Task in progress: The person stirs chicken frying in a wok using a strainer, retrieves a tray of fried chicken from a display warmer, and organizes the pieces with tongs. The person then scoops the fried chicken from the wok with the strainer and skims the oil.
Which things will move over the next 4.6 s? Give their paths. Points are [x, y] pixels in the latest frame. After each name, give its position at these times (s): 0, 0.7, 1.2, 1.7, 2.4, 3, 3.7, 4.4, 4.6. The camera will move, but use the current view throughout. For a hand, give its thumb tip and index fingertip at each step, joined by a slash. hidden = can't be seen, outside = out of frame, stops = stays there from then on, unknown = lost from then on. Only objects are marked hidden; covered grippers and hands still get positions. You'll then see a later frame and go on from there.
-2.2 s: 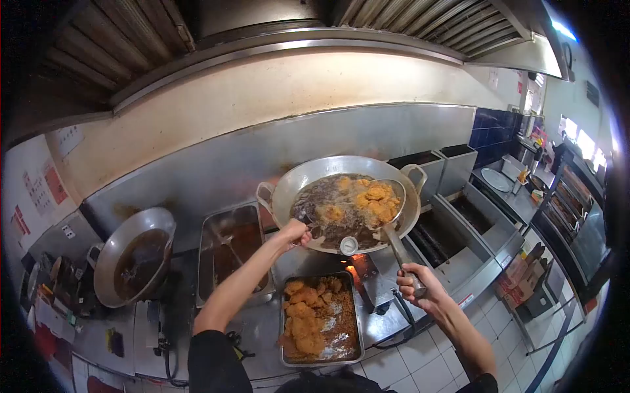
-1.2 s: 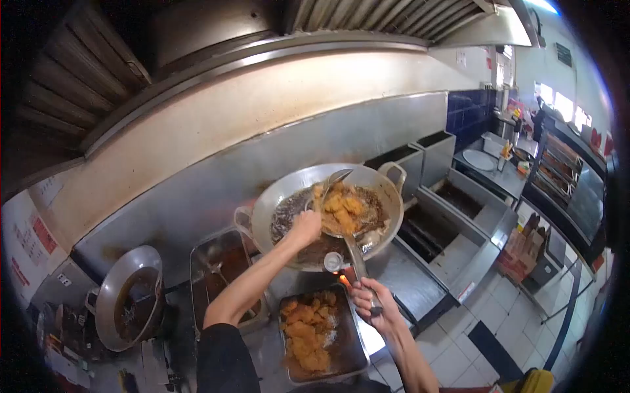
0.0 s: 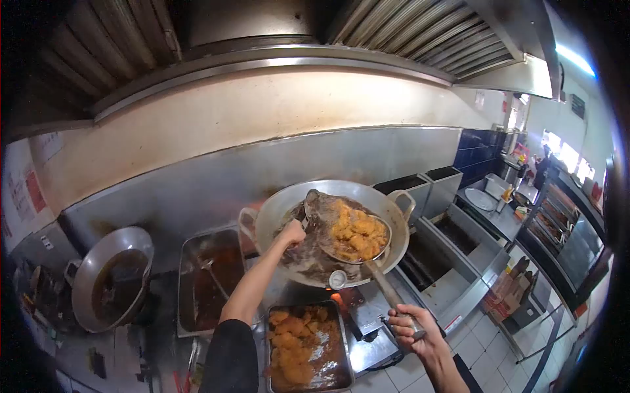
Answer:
large long-handled metal strainer: [360, 244] [366, 240] [358, 234] [356, 230] [364, 240] [362, 241] [351, 252] [348, 246] [347, 247]
small mesh skimmer: [311, 205] [358, 197] [328, 191] [296, 220] [354, 202] [351, 208] [341, 200] [341, 189] [343, 188]
heap of fried chicken pieces: [357, 234] [365, 231] [355, 224] [355, 220] [362, 233] [362, 233] [350, 244] [347, 234] [346, 235]
left hand: [299, 231]/[301, 234] [313, 209]/[327, 199] [297, 210]/[297, 207] [284, 234]/[287, 234] [319, 211]/[325, 207] [334, 213]/[331, 214] [300, 217]/[313, 210] [292, 203]/[304, 195] [291, 203]/[303, 196]
right hand: [401, 304]/[397, 312] [391, 300]/[388, 307] [381, 296]/[377, 302] [383, 297]/[380, 302] [404, 300]/[400, 308] [362, 294]/[361, 297] [366, 328]/[364, 326] [362, 351]/[361, 346] [361, 351]/[360, 346]

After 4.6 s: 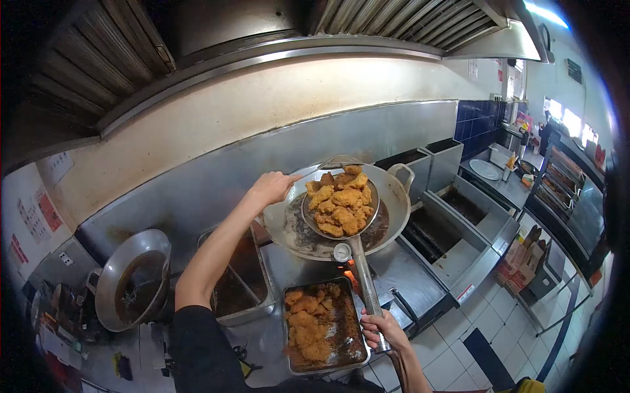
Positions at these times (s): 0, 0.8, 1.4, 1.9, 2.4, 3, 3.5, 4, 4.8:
large long-handled metal strainer: [342, 214] [340, 221] [337, 219] [333, 215] [346, 211] [354, 208] [276, 189] [188, 242] [202, 258]
small mesh skimmer: [340, 165] [338, 177] [324, 158] [218, 265] [224, 291] stops
heap of fried chicken pieces: [340, 203] [337, 212] [334, 209] [327, 203] [343, 198] [352, 196] [271, 174] [183, 233] [198, 251]
left hand: [290, 182]/[300, 175] [308, 187]/[317, 181] [287, 189]/[292, 179] [218, 322]/[223, 317] [243, 316]/[244, 312] [380, 293]/[381, 292] [316, 296]/[322, 290] [223, 307]/[230, 309] [219, 316]/[224, 315]
right hand: [364, 315]/[363, 311] [369, 307]/[367, 305] [370, 311]/[367, 307] [361, 313]/[356, 308] [361, 314]/[357, 308] [367, 314]/[374, 322] [300, 325]/[308, 331] [212, 326]/[218, 330] [237, 320]/[237, 319]

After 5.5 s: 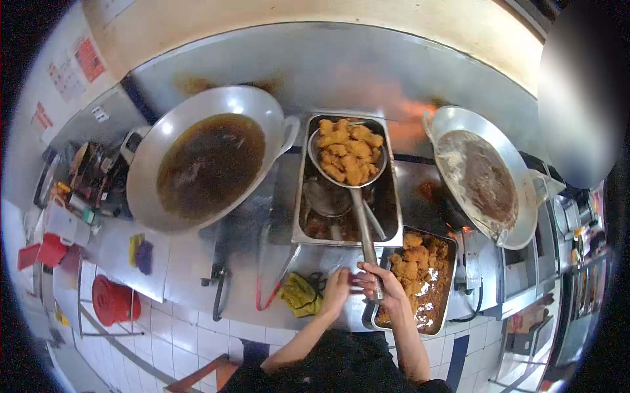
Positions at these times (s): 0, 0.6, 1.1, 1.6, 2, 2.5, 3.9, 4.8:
small mesh skimmer: [327, 196] [327, 196] [436, 115] [450, 146] [485, 183] [502, 198] [315, 145] [312, 122]
single fried chicken piece: hidden hidden hidden hidden hidden [519, 219] [343, 162] [336, 169]
left hand: [343, 266]/[352, 273] [327, 260]/[332, 263] [435, 231]/[433, 220] [475, 180]/[471, 179] [501, 203]/[498, 204] [513, 217]/[509, 215] [340, 217]/[332, 199] [337, 197]/[333, 180]
right hand: [368, 261]/[363, 264] [353, 261]/[357, 271] [371, 261]/[369, 255] [466, 343]/[460, 340] [455, 363]/[451, 360] [446, 355]/[444, 353] [430, 338]/[425, 338] [428, 343]/[424, 344]

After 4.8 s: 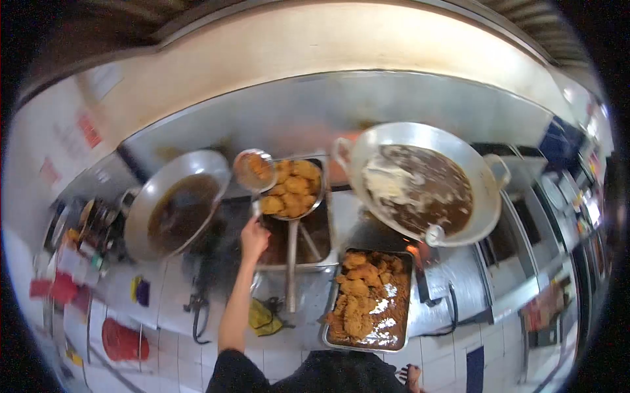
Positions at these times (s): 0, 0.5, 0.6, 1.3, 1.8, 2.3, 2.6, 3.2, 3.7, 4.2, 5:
small mesh skimmer: [255, 171] [279, 241] [278, 241] [348, 131] [393, 149] [452, 206] [483, 203] [469, 176] [418, 148] [398, 156] [281, 247]
left hand: [261, 227]/[259, 215] [254, 289]/[252, 278] [255, 293]/[255, 282] [308, 233]/[308, 212] [370, 172]/[367, 171] [421, 205]/[422, 207] [443, 205]/[445, 208] [452, 187]/[455, 184] [407, 165]/[409, 163] [359, 194]/[365, 193] [261, 294]/[259, 287]
right hand: [410, 361]/[407, 363] [437, 328]/[436, 331] [439, 313]/[440, 315] [440, 297]/[436, 301] [428, 356]/[426, 363] [430, 359]/[428, 363] [432, 356]/[430, 359] [434, 352]/[433, 354] [433, 352]/[432, 352] [429, 353]/[430, 351] [448, 227]/[443, 221]

